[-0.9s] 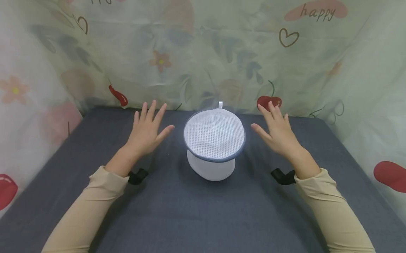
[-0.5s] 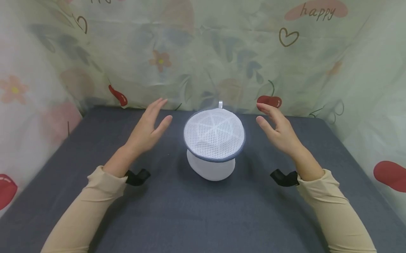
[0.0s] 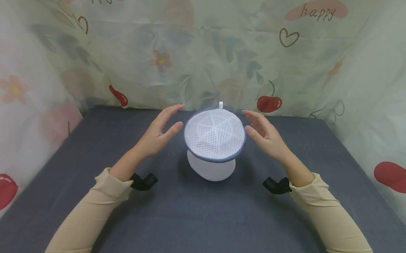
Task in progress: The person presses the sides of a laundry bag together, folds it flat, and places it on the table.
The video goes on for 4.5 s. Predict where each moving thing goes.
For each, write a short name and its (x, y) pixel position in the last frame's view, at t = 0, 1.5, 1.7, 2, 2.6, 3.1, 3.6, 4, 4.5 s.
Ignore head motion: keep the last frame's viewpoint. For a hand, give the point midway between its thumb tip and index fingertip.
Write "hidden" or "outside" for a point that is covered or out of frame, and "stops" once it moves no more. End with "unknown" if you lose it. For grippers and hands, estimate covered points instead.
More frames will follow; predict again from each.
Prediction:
left hand: (184, 115) (197, 129) (197, 129) unknown
right hand: (244, 121) (230, 128) unknown

